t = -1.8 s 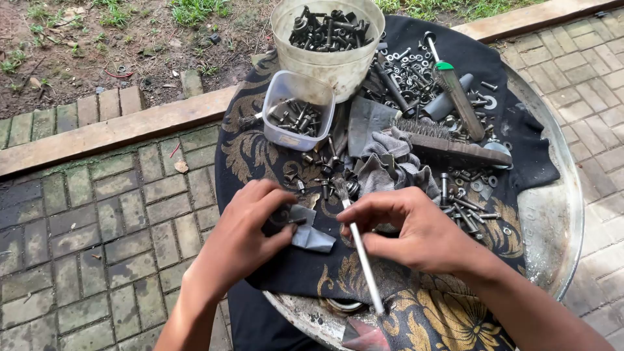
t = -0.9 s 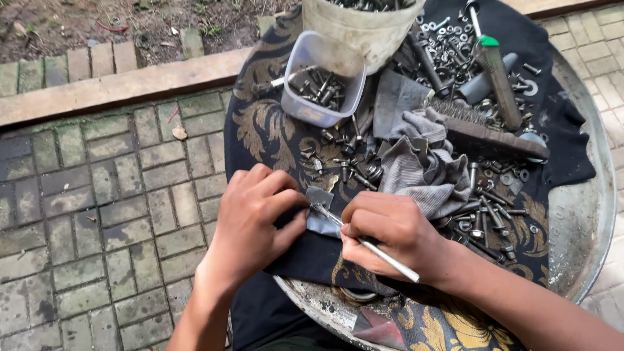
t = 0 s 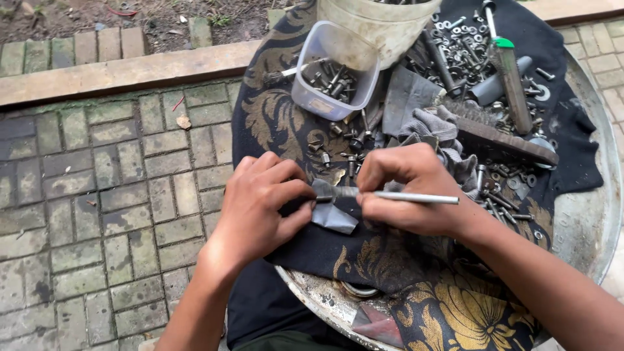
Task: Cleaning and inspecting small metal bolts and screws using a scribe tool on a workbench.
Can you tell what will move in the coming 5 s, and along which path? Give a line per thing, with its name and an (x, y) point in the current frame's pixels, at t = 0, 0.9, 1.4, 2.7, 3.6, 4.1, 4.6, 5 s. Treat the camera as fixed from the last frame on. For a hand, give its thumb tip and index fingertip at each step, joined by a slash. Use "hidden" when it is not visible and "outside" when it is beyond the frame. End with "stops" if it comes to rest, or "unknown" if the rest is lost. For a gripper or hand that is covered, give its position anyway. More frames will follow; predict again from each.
thin silver-handled brush tool: (392, 196) (390, 213) (387, 216) (384, 222) (383, 223) (381, 224) (392, 222) (385, 219)
right hand: (353, 199)/(378, 198) (362, 213)/(378, 215) (357, 212)/(375, 213) (353, 220)/(370, 220) (350, 220)/(367, 224) (348, 220)/(367, 224) (356, 218)/(379, 226) (351, 217)/(369, 221)

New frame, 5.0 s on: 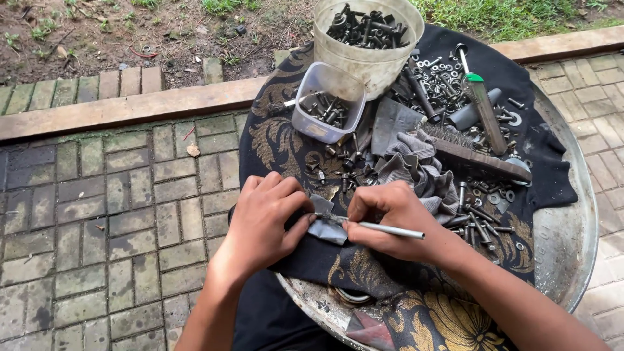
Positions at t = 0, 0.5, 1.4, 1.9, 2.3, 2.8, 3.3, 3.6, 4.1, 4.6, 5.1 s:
thin silver-handled brush tool: (372, 226) (370, 229) (366, 229) (365, 237) (367, 236) (367, 236) (364, 245) (371, 237) (371, 229) (365, 228) (370, 221)
left hand: (309, 217)/(304, 214) (308, 218)/(303, 216) (309, 214)/(304, 215) (309, 213)/(305, 214) (308, 212)/(304, 213) (309, 208)/(304, 211) (311, 205)/(305, 205) (313, 201)/(306, 202) stops

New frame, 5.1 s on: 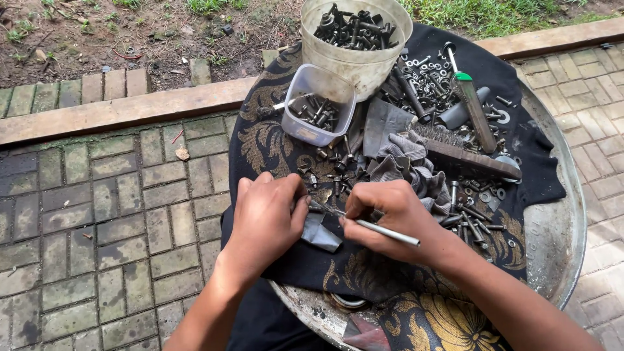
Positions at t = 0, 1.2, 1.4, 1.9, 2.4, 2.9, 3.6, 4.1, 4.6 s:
thin silver-handled brush tool: (366, 224) (371, 227) (362, 225) (367, 229) (367, 228) (364, 226) (369, 233) (363, 228) (381, 227)
left hand: (307, 201)/(299, 201) (305, 217)/(304, 211) stops

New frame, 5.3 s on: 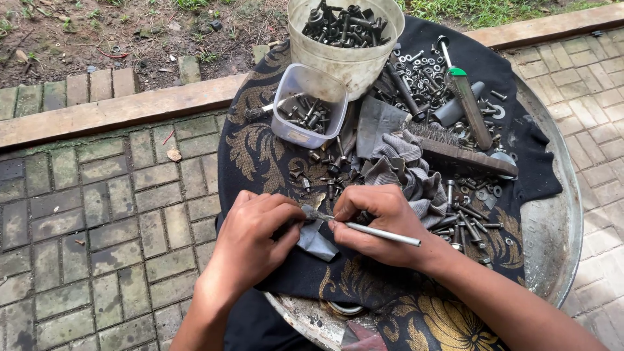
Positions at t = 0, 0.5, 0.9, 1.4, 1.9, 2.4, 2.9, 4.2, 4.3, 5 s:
thin silver-handled brush tool: (365, 229) (364, 238) (367, 234) (367, 224) (373, 224) (364, 238) (364, 236) (357, 247) (357, 260) (363, 239)
right hand: (329, 224)/(345, 227) (329, 239)/(345, 239) (333, 237)/(353, 237) (332, 223)/(352, 226) (336, 222)/(351, 224) (328, 230)/(352, 233) (327, 227)/(347, 231) (325, 234)/(343, 237) (326, 245)/(338, 249) (328, 229)/(343, 230)

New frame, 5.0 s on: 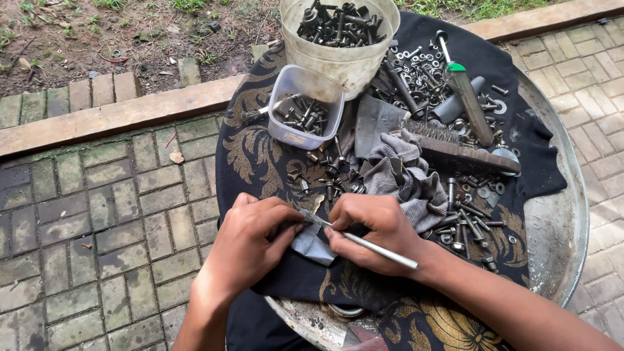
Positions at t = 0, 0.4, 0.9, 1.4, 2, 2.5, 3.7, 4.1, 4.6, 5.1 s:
left hand: (301, 227)/(302, 221) (302, 225)/(301, 220) (302, 225)/(296, 226) (303, 226)/(295, 229) (304, 226)/(291, 233) (303, 226)/(289, 234) (301, 228)/(296, 225) stops

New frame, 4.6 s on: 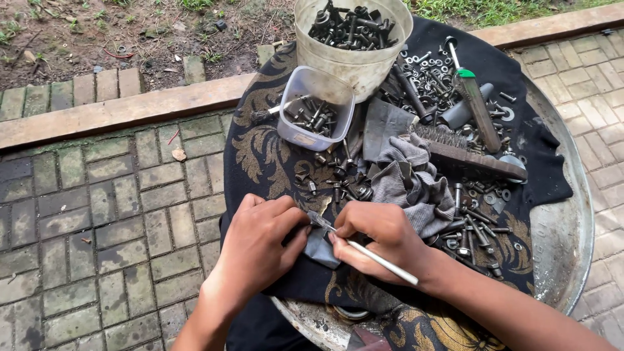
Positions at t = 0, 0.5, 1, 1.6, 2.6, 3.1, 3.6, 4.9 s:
thin silver-handled brush tool: (364, 251) (368, 241) (365, 251) (365, 250) (371, 238) (363, 263) (368, 261) (377, 234)
right hand: (331, 236)/(345, 241) (327, 237)/(348, 239) (329, 242)/(350, 245) (332, 236)/(352, 242) (334, 226)/(353, 230) (328, 245)/(354, 252) (333, 242)/(357, 247) (338, 224)/(356, 226)

